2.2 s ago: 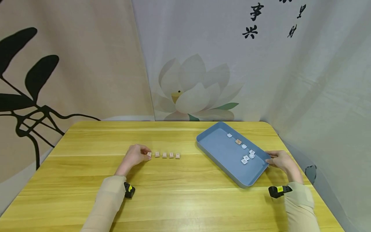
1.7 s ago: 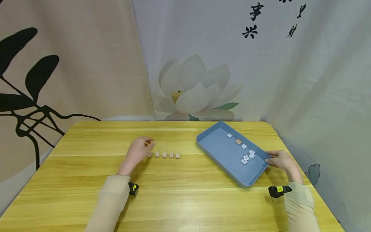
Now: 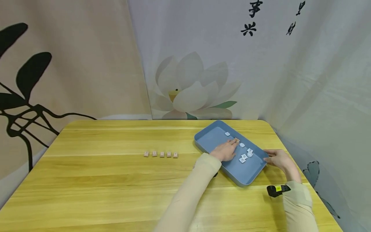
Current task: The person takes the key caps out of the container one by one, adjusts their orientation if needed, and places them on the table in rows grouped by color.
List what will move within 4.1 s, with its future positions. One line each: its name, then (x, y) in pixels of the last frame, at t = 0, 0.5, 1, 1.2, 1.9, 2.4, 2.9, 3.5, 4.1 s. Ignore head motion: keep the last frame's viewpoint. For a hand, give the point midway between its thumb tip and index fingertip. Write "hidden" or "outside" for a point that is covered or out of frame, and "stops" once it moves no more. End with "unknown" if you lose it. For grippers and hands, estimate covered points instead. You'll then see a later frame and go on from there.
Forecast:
pink keycap: (237, 140) (237, 141) (237, 142) (235, 143) (228, 144) (221, 145) (210, 146) (193, 148) (159, 146)
left hand: (234, 147) (236, 148) (231, 151) (230, 152) (226, 146) (219, 146) (208, 147) (190, 149) (157, 147)

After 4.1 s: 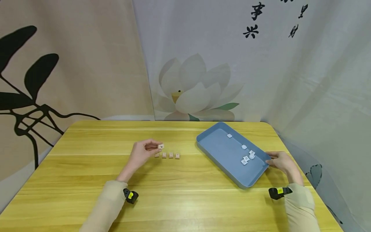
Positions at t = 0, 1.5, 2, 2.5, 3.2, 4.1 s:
pink keycap: (161, 146) (138, 154) stops
left hand: (159, 147) (136, 154) (150, 142) (214, 154) (242, 162) (241, 163)

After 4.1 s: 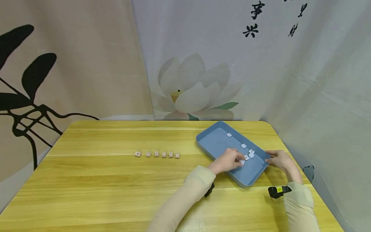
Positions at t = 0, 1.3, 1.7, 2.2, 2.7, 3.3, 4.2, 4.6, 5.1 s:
white keycap: (242, 162) (226, 157) (211, 158) (190, 161) (178, 161) stops
left hand: (240, 162) (225, 159) (212, 159) (189, 162) (176, 162) stops

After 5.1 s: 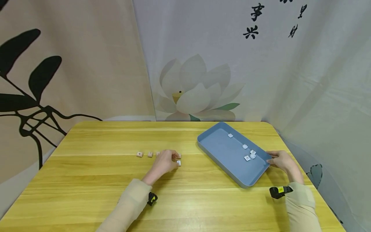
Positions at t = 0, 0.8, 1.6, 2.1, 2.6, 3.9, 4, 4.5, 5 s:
white keycap: (247, 158) (247, 158) (244, 163) (246, 162) (240, 156) (201, 157) (197, 158) (177, 154) (170, 158)
left hand: (176, 161) (239, 157) (243, 163) (243, 162) (238, 157) (201, 158) (198, 159) (178, 155) (169, 160)

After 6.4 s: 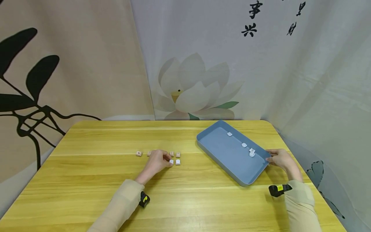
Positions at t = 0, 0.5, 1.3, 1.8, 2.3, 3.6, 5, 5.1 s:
white keycap: (252, 155) (252, 155) (252, 155) (250, 157) (247, 159) (240, 159) (218, 156) (216, 157)
left hand: (169, 163) (172, 155) (244, 154) (250, 157) (245, 158) (238, 162) (217, 158) (215, 158)

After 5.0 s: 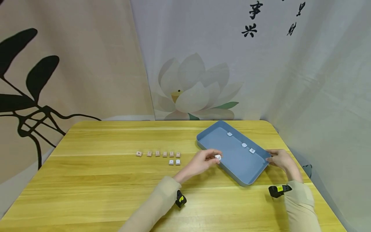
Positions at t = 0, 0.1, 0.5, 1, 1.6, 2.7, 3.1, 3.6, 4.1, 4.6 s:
white keycap: (218, 157) (216, 157) (203, 157) (181, 155) (164, 161) stops
left hand: (217, 158) (215, 158) (203, 158) (179, 156) (162, 161) (160, 160) (161, 161) (167, 151) (218, 148) (242, 151)

